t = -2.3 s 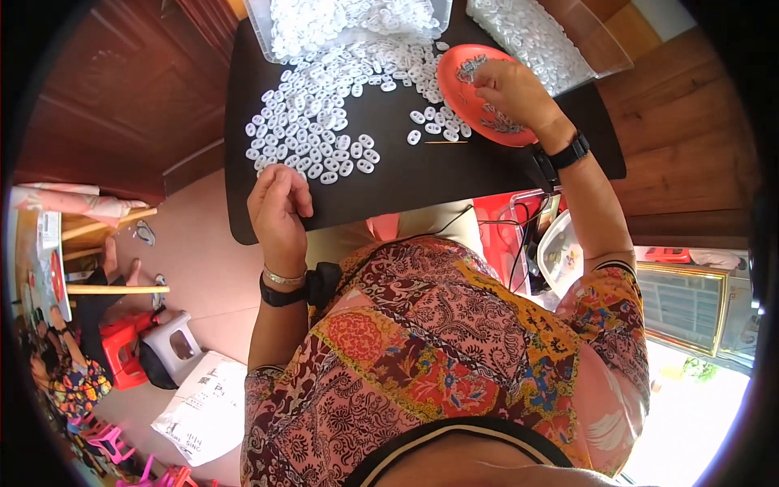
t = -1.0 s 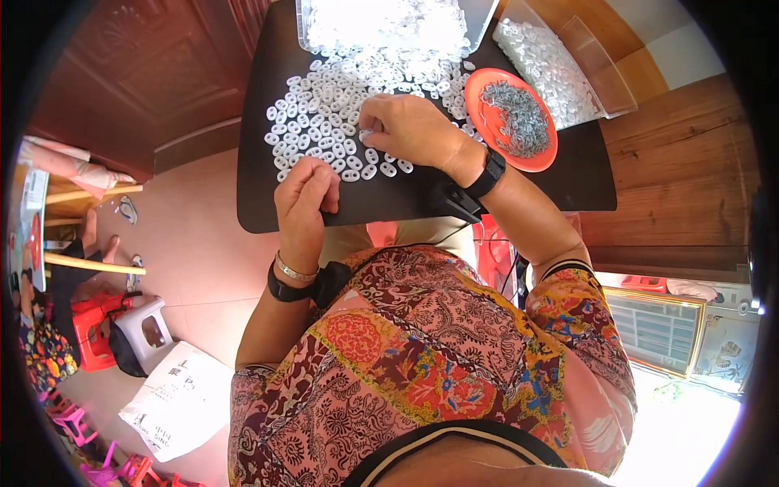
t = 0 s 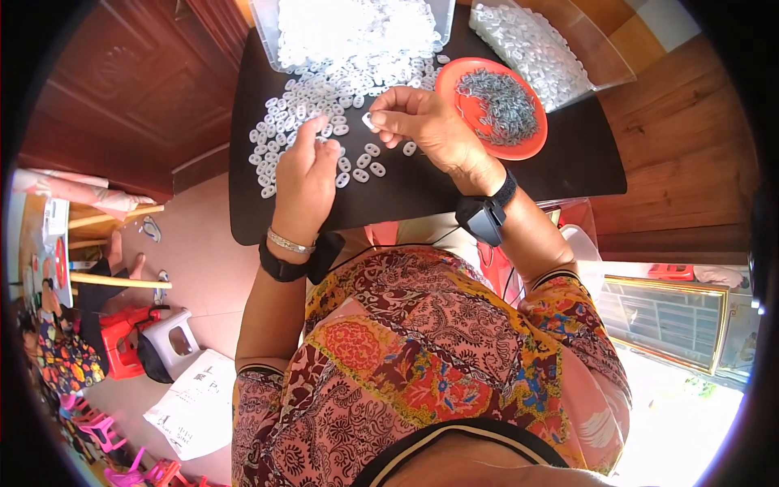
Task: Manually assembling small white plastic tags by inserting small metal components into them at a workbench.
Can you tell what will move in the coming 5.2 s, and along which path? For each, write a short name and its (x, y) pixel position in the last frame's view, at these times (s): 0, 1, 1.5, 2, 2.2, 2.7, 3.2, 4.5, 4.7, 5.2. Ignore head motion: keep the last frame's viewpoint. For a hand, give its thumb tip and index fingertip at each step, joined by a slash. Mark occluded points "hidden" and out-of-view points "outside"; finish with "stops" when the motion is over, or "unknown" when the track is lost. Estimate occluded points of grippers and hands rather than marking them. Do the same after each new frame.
white oval plastic tag: (370, 122) (354, 169) (348, 178) (350, 180) (349, 179) (349, 177) (348, 177) (365, 175) stops
small metal clip: hidden hidden hidden hidden hidden hidden hidden (386, 153) (371, 164) (363, 173)
left hand: (335, 143)/(334, 138) (356, 174)/(358, 188) (347, 180)/(351, 194) (349, 182)/(353, 195) (346, 180)/(350, 194) (346, 180)/(350, 193) (343, 181)/(349, 193) (359, 177)/(365, 192) (360, 181)/(364, 195) (361, 184)/(365, 198)
right hand: (373, 118)/(371, 120) (363, 173)/(361, 170) (467, 100)/(470, 103) (461, 100)/(464, 102) (466, 95)/(469, 95) (484, 88)/(485, 84) (467, 98)/(464, 97) (394, 145)/(391, 151) (377, 155)/(375, 162) (369, 170)/(367, 175)

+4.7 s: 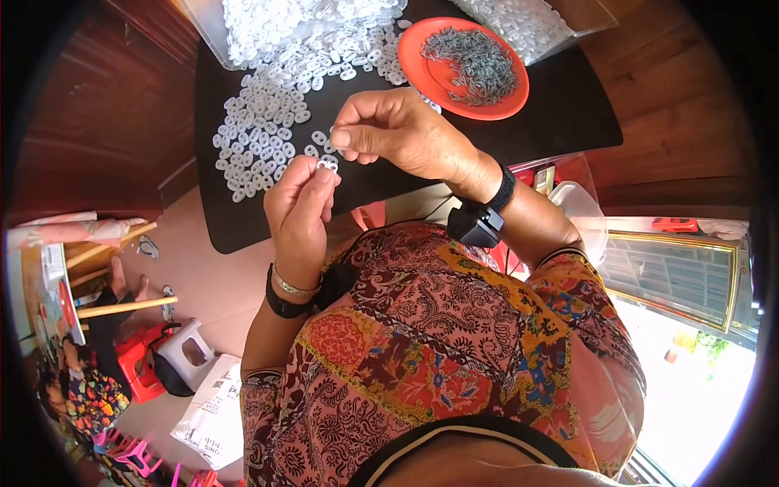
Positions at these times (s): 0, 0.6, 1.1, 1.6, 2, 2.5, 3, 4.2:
white oval plastic tag: (327, 166) (329, 168) (326, 179) (290, 171) (297, 173) (293, 173) (314, 171) (326, 171)
small metal clip: (331, 150) (326, 161) (325, 176) (288, 167) (294, 170) (291, 169) (315, 163) hidden
white oval plastic tag: (338, 131) (338, 131) (338, 131) (338, 131) (338, 128) (327, 126) (321, 147) (330, 166)
left hand: (324, 169)/(332, 184) (326, 173)/(333, 186) (327, 179)/(335, 195) (286, 172)/(300, 187) (292, 174)/(303, 188) (292, 173)/(304, 186) (307, 172)/(320, 182) (323, 177)/(328, 195)
right hand: (336, 140)/(336, 146) (331, 157)/(331, 161) (334, 171)/(340, 176) (362, 108)/(359, 97) (346, 130)/(340, 118) (334, 127)/(328, 117) (330, 145)/(318, 139) (333, 167)/(324, 159)

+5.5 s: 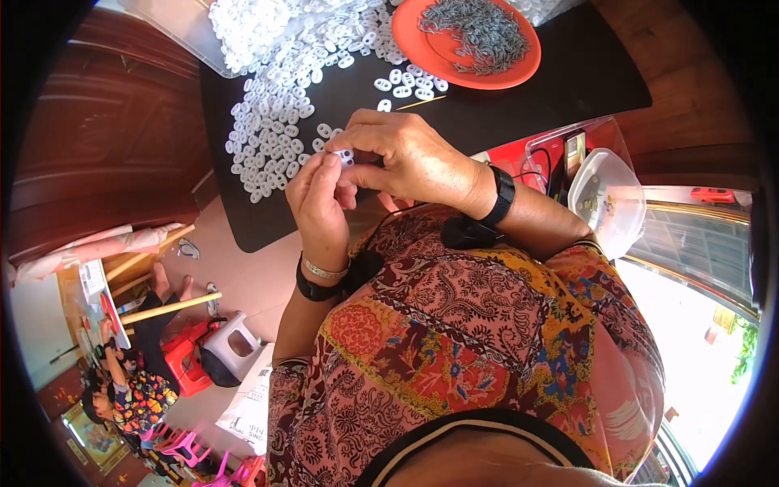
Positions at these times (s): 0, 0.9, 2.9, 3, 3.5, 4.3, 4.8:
white oval plastic tag: hidden hidden (344, 120) (344, 120) (344, 120) (339, 119) (326, 151)
left hand: (326, 156)/(347, 167) (323, 166)/(344, 187) (298, 157)/(319, 166) (300, 158)/(319, 167) (301, 168)/(322, 174) (306, 171)/(327, 176) (325, 165)/(339, 163)
right hand: (348, 174)/(332, 152) (342, 179)/(334, 164) (403, 40)/(398, 40) (400, 48)/(397, 46) (354, 110)/(353, 97) (356, 117)/(356, 111) (349, 140)/(351, 131)

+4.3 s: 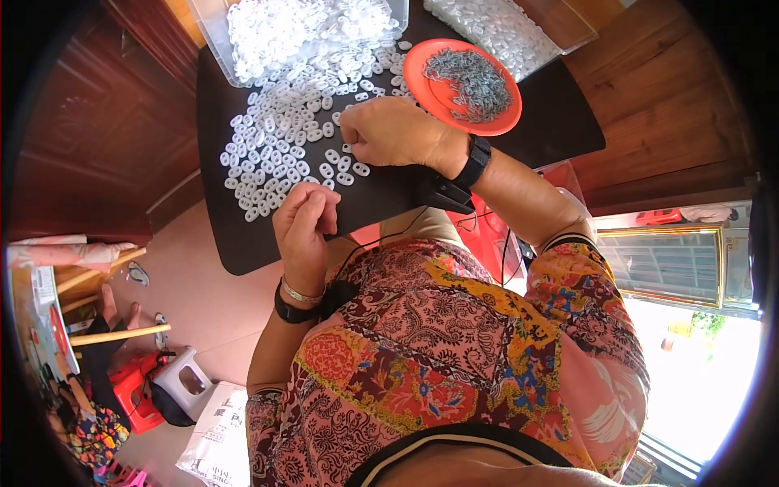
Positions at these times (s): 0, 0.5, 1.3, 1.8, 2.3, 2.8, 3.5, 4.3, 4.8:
white oval plastic tag: (347, 147) (346, 174) (361, 198) (350, 189) (347, 185) (349, 179) (351, 184) (353, 187) (352, 193)
small metal clip: hidden hidden hidden hidden hidden (429, 90) (348, 175) (348, 180) (349, 189)
left hand: (315, 193)/(335, 200) (336, 189)/(348, 189) (358, 199)/(361, 206) (342, 193)/(353, 196) (341, 189)/(350, 196) (347, 181)/(355, 194) (347, 188)/(351, 202) (348, 192)/(349, 206) (348, 196)/(352, 209)
right hand: (360, 148)/(359, 142) (363, 168)/(365, 160) (391, 182)/(388, 173) (445, 79)/(445, 77) (442, 81)/(446, 79) (435, 86)/(429, 87) (353, 172)/(353, 177) (354, 175)/(356, 177) (355, 186)/(360, 185)

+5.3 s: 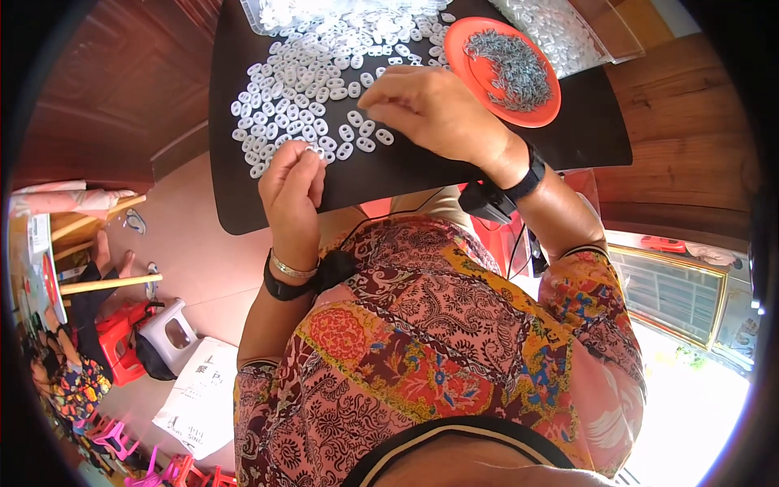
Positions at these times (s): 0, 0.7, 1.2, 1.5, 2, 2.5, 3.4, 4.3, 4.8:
white oval plastic tag: (315, 151) (318, 153) (329, 147) (340, 145) (351, 149) (365, 171) (347, 161) stops
small metal clip: (313, 146) (315, 149) (327, 141) (339, 136) (351, 143) (362, 164) (345, 153) stops
white oval plastic tag: (347, 133) (345, 129) (348, 110) (353, 123) (359, 134) (359, 140) stops
left hand: (312, 153)/(319, 167) (312, 157)/(320, 169) (323, 148)/(332, 161) (333, 145)/(342, 159) (345, 147)/(355, 159) (358, 170)/(360, 177) (340, 162)/(343, 180) stops
right hand: (375, 112)/(370, 107) (352, 127)/(348, 119) (354, 104)/(352, 102) (360, 112)/(354, 112) (359, 124)/(348, 122) (363, 129)/(342, 122) (363, 135)/(355, 133) (366, 145)/(360, 137) (366, 145)/(360, 138)

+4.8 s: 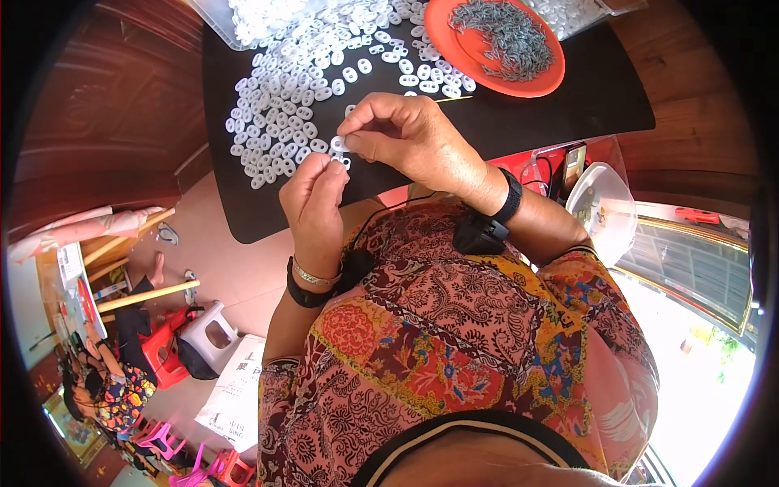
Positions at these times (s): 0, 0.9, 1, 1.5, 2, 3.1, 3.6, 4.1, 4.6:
white oval plastic tag: (341, 162) (339, 154) (342, 155) (346, 161) (349, 161) (393, 121) (399, 139) (393, 155) (400, 167)
white oval plastic tag: (340, 144) (338, 148) (342, 149) (345, 153) (348, 155) (392, 113) (399, 132) (392, 151) (400, 164)
left hand: (335, 165)/(341, 182) (334, 161)/(342, 177) (335, 160)/(345, 176) (331, 150)/(344, 170) (335, 153)/(344, 170) (382, 114)/(386, 135) (380, 124)/(386, 149) (373, 133)/(378, 164) (377, 149)/(379, 178)
right hand: (351, 143)/(345, 138) (350, 173)/(341, 147) (350, 172)/(342, 147) (356, 175)/(341, 152) (358, 174)/(342, 154) (406, 126)/(391, 102) (402, 159)/(387, 120) (397, 176)/(385, 140) (401, 184)/(394, 150)

